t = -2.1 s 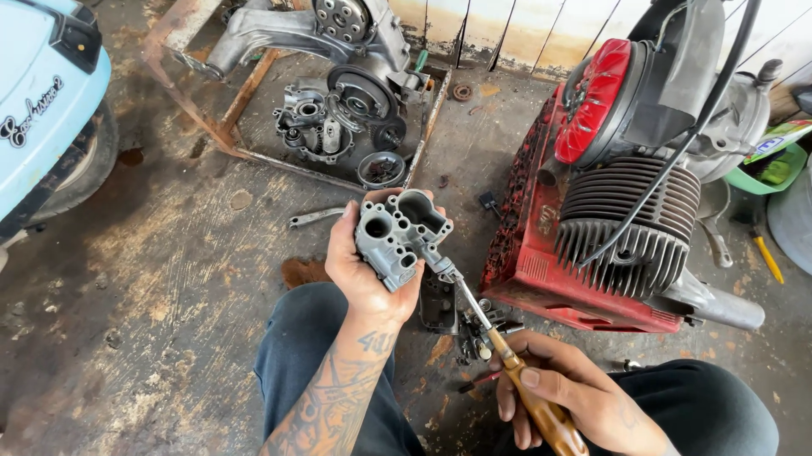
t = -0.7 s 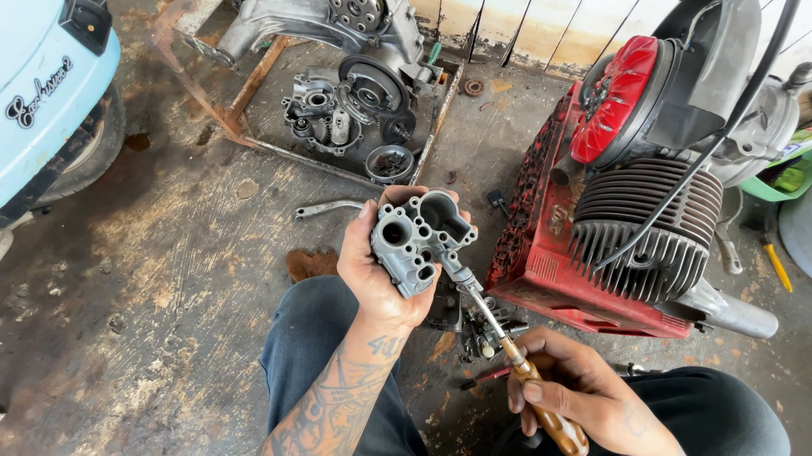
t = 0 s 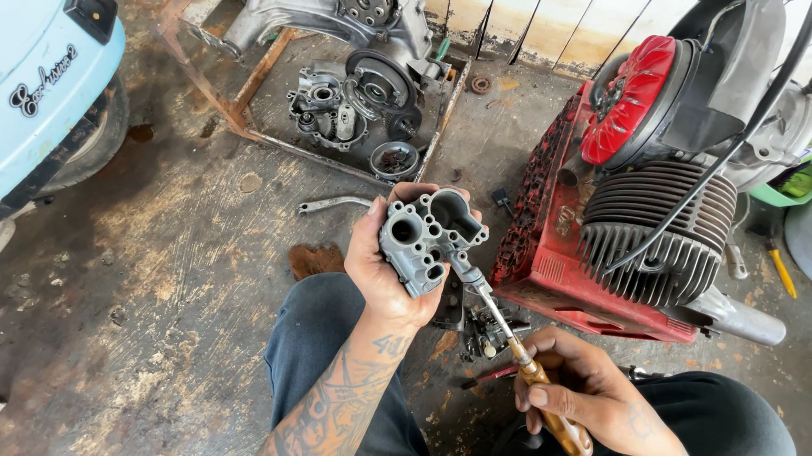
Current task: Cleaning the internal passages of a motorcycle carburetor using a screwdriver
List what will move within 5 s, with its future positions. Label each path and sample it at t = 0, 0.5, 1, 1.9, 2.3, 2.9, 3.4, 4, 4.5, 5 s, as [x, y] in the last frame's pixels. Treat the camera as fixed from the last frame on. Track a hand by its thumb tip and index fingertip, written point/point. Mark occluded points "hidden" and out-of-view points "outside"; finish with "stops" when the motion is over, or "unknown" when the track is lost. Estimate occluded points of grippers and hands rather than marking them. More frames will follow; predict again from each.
grey metal carburetor body: [429, 238] [433, 238] [434, 240] [431, 236] [438, 239] [440, 245] [446, 250] [447, 248] [448, 248] [455, 250]
wooden-handled flathead screwdriver: [533, 371] [537, 371] [536, 368] [538, 371] [539, 374] [530, 351] [537, 353] [537, 363] [533, 357] [537, 348]
left hand: [376, 203]/[428, 190] [379, 203]/[432, 193] [381, 206]/[435, 193] [379, 203]/[432, 188] [385, 205]/[440, 193] [387, 215]/[444, 199] [400, 225]/[445, 204] [400, 220]/[447, 202] [400, 221]/[446, 200] [410, 226]/[453, 204]
right hand: [532, 395]/[516, 366] [535, 383]/[520, 370] [553, 376]/[526, 374] [554, 367]/[516, 377] [554, 369]/[517, 384] [523, 367]/[518, 347] [532, 364]/[523, 357] [536, 362]/[522, 367] [527, 363]/[517, 358] [528, 362]/[526, 346]

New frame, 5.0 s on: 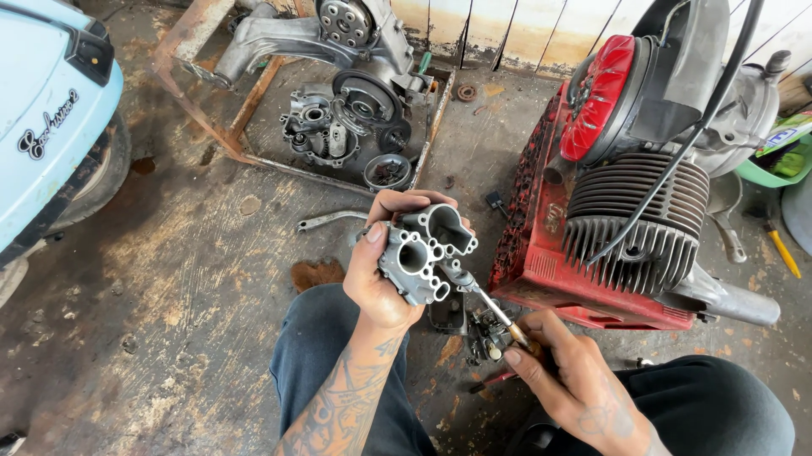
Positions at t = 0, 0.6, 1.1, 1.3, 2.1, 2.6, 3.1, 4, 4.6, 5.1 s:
grey metal carburetor body: [426, 251] [420, 248] [421, 249] [420, 247] [469, 273] [474, 275] [469, 277] [504, 284] [484, 284] [476, 294]
wooden-handled flathead screwdriver: [524, 342] [523, 336] [521, 335] [519, 331] [552, 319] [553, 313] [551, 314] [537, 342] [551, 316] [549, 310]
left hand: [381, 232]/[421, 208] [371, 223]/[416, 203] [373, 225]/[416, 205] [373, 221]/[414, 205] [439, 250]/[461, 237] [444, 252]/[464, 238] [439, 252]/[463, 240] [478, 260]/[503, 245] [501, 317]/[478, 256] [479, 313]/[463, 261]
right hand: [516, 356]/[514, 341] [524, 345]/[507, 335] [511, 356]/[524, 334] [509, 350]/[531, 328] [513, 317]/[514, 304] [512, 314]/[511, 304] [508, 317]/[515, 313] [520, 326]/[516, 289] [506, 318]/[519, 286] [506, 317]/[513, 285]

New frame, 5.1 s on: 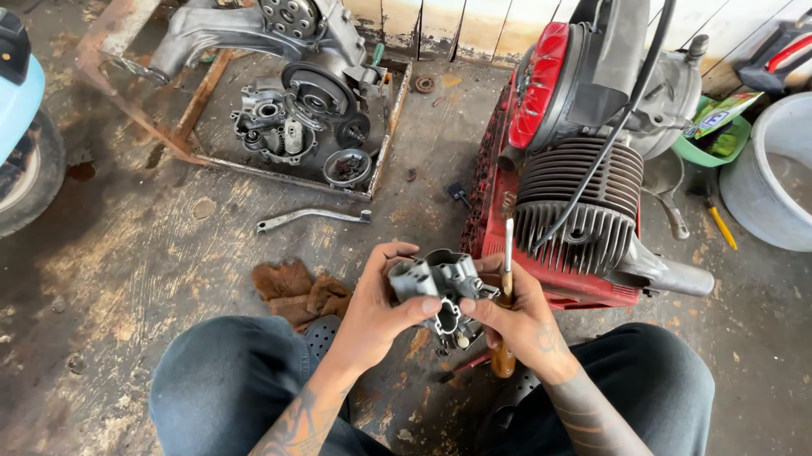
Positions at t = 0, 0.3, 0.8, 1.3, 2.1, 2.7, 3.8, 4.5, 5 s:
grey metal carburetor body: [434, 286] [431, 285] [447, 266] [424, 266] [375, 232] [332, 224] [371, 242] stops
wooden-handled flathead screwdriver: [505, 298] [494, 294] [515, 287] [488, 307] [504, 327] [423, 354] [488, 341] [492, 335] [492, 334]
left hand: [434, 306]/[419, 255] [429, 283]/[423, 254] [443, 288]/[429, 232] [446, 302]/[400, 234] [408, 282]/[349, 199] [362, 240]/[306, 192] [405, 260]/[348, 206] [409, 261]/[350, 208] [412, 259]/[353, 206]
right hand: [464, 308]/[471, 275] [453, 315]/[466, 275] [480, 283]/[475, 254] [450, 305]/[455, 268] [499, 323]/[492, 294] [415, 342]/[402, 347] [506, 353]/[471, 318] [509, 351]/[476, 310] [508, 354]/[474, 311]

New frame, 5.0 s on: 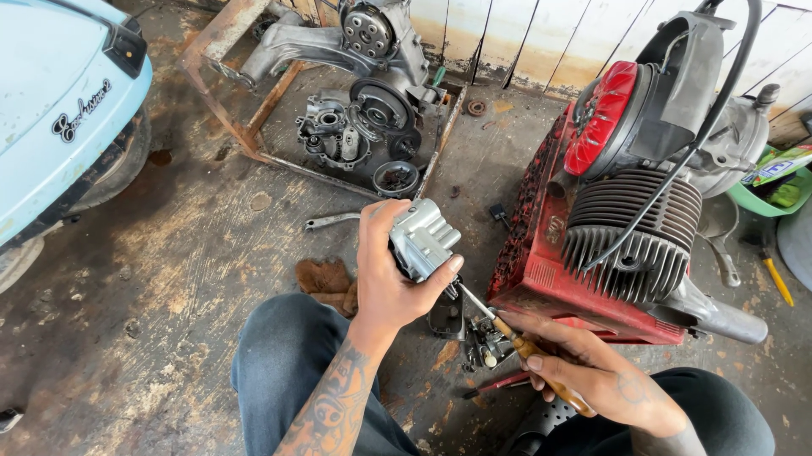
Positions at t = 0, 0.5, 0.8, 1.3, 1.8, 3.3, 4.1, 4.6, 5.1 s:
grey metal carburetor body: [424, 239] [426, 241] [427, 240] [425, 239] [426, 242] [435, 244] [484, 284] stops
wooden-handled flathead screwdriver: [521, 346] [518, 341] [524, 332] [516, 331] [517, 335] [529, 334] [529, 327] [536, 324] [536, 331]
left hand: [454, 259]/[408, 204] [455, 263]/[412, 206] [457, 262]/[412, 206] [455, 259]/[410, 203] [456, 262]/[408, 206] [464, 264]/[422, 211] [510, 312]/[480, 249] stops
right hand: [537, 367]/[505, 321] [538, 351]/[525, 332] [524, 358]/[527, 322] [517, 350]/[513, 321] [508, 358]/[537, 339] [532, 358]/[544, 327] [513, 322]/[500, 320] [505, 328]/[499, 324] [510, 327]/[497, 331]

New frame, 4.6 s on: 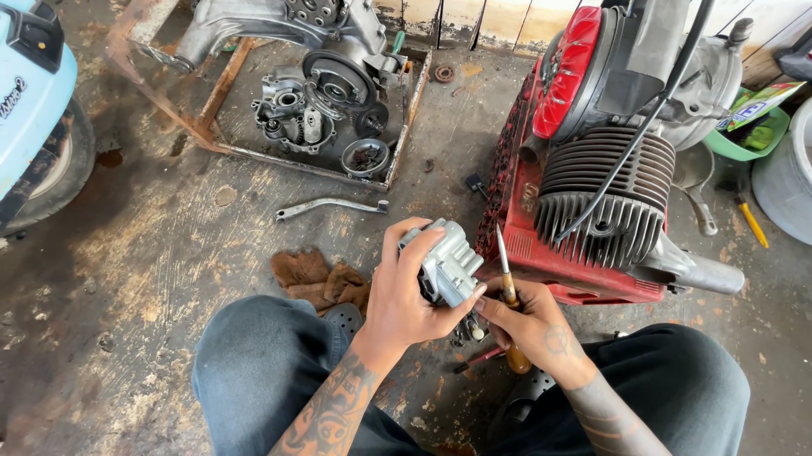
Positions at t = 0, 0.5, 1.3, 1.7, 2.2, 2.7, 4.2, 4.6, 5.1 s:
grey metal carburetor body: [445, 265] [448, 265] [449, 265] [445, 262] [447, 263] [442, 254] [324, 237] [329, 232] [349, 230]
wooden-handled flathead screwdriver: [510, 299] [510, 306] [515, 300] [513, 302] [511, 302] [516, 302] [459, 287] [463, 288] [424, 350]
left hand: [477, 289]/[438, 228] [479, 292]/[440, 230] [480, 294]/[441, 228] [478, 289]/[435, 226] [481, 290]/[438, 225] [473, 273]/[423, 215] [302, 216]/[329, 217] [306, 211]/[333, 214] [328, 208]/[354, 212]
right hand: [479, 306]/[474, 302] [484, 305]/[472, 310] [488, 308]/[479, 305] [488, 305]/[475, 306] [487, 308]/[474, 302] [490, 313]/[486, 305] [475, 305]/[471, 296] [473, 306]/[477, 290] [439, 360]/[431, 354]

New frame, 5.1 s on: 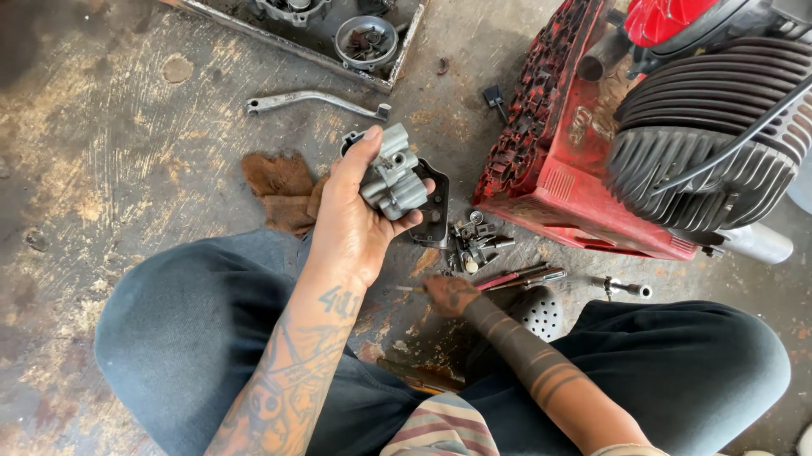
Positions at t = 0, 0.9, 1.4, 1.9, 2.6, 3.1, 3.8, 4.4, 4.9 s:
grey metal carburetor body: [388, 171] [446, 170] [526, 178] [530, 187] [524, 189] [526, 189] [482, 165] [508, 190] [495, 201]
wooden-handled flathead screwdriver: [428, 290] [443, 323] stops
small brass screw with spring: hidden hidden hidden [567, 243] [567, 240] [564, 241] [588, 248] [607, 267] [590, 250]
left hand: [364, 139]/[392, 142] [443, 127]/[416, 138] [561, 164]/[487, 126] [558, 231]/[510, 150] [556, 234]/[501, 155] [553, 231]/[503, 156] [516, 205]/[443, 127] [516, 214]/[471, 132] [446, 196]/[457, 126]
right hand: [439, 299]/[430, 291] [429, 274]/[428, 256] [565, 254]/[597, 198] [541, 260]/[557, 215] [551, 261]/[572, 214] [555, 271]/[581, 223] [602, 278]/[603, 227] [632, 274]/[604, 252] [606, 260]/[586, 246]

